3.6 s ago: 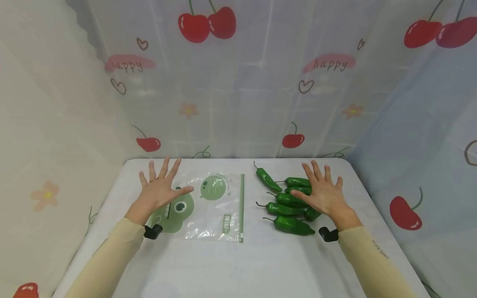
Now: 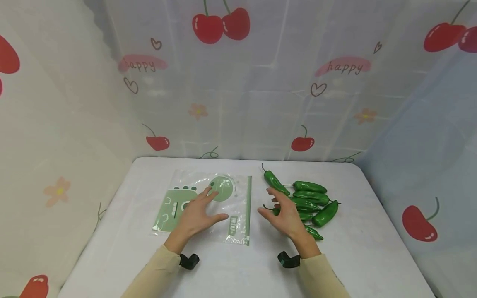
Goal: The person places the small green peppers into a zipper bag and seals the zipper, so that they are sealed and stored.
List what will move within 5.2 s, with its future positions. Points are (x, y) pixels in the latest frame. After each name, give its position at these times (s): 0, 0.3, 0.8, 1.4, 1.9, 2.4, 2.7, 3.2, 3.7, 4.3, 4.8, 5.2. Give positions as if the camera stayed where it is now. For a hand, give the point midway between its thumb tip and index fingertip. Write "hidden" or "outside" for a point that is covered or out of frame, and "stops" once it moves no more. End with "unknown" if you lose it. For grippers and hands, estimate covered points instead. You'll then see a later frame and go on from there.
left hand: (224, 203) (228, 204) (232, 205) (240, 204) (246, 204) (249, 208) (250, 209) (249, 210) (244, 207) (241, 204) stops
right hand: (264, 200) (261, 202) (255, 201) (255, 200) (256, 200) (255, 202) (255, 202) (251, 202) stops

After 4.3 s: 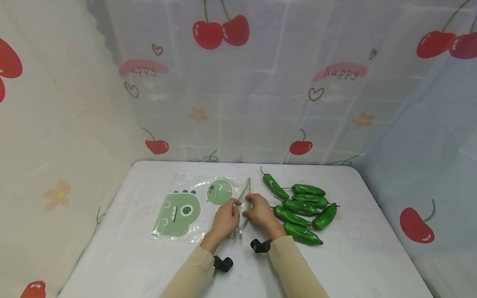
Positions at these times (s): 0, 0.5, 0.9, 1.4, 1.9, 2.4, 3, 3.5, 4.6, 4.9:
left hand: (240, 207) (239, 207) (238, 205) (238, 205) (238, 204) (235, 203) (231, 201) (229, 201) (237, 203) (237, 203)

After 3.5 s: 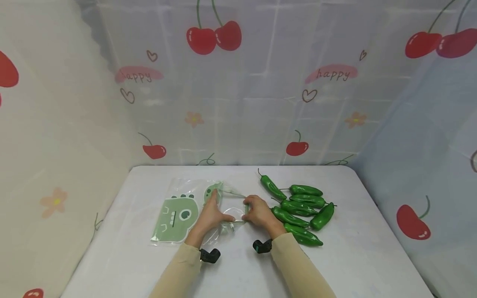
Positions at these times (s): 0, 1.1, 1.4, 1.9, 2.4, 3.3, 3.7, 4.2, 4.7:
right hand: (245, 211) (243, 210) (244, 208) (247, 204) (254, 203) (271, 209) (286, 212) (296, 217) (300, 228)

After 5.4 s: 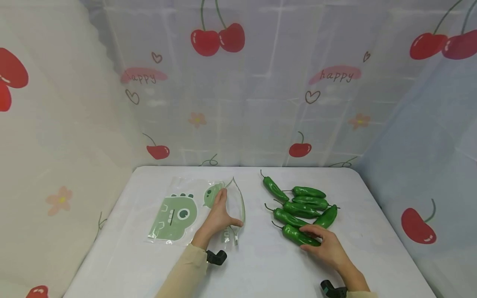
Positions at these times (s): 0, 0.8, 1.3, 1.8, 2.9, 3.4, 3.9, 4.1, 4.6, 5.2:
small green pepper: (300, 237) (298, 240) (296, 236) (289, 231) (270, 215) (261, 209) (255, 204) (254, 203) (250, 201) (246, 201)
right hand: (302, 238) (298, 242) (298, 238) (292, 232) (273, 218) (265, 211) (259, 206) (257, 204) (254, 202) (253, 198)

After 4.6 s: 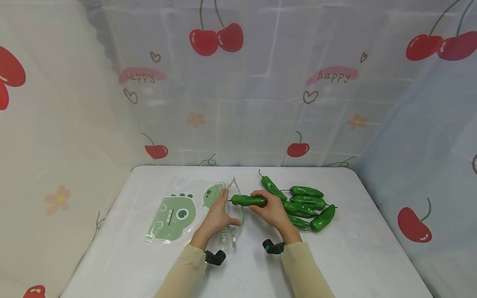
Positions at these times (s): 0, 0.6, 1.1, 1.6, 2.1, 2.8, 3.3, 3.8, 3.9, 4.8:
small green pepper: (248, 200) (245, 201) (242, 198) (239, 195) (237, 195) (233, 196) (232, 195) (230, 206) stops
right hand: (252, 202) (252, 198) (252, 195) (251, 193) (249, 193) (248, 196) (246, 196) (243, 198) (244, 198) (263, 204)

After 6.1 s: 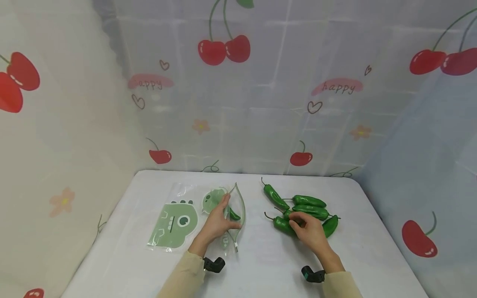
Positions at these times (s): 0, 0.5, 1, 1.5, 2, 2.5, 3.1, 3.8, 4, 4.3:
small green pepper: (287, 227) (292, 227) (292, 226) (293, 227) (290, 225) (284, 221) (274, 217) (268, 216) (264, 215) (260, 214)
right hand: (291, 220) (294, 226) (293, 230) (293, 229) (289, 226) (282, 221) (271, 218) (264, 215) (262, 215) (259, 215)

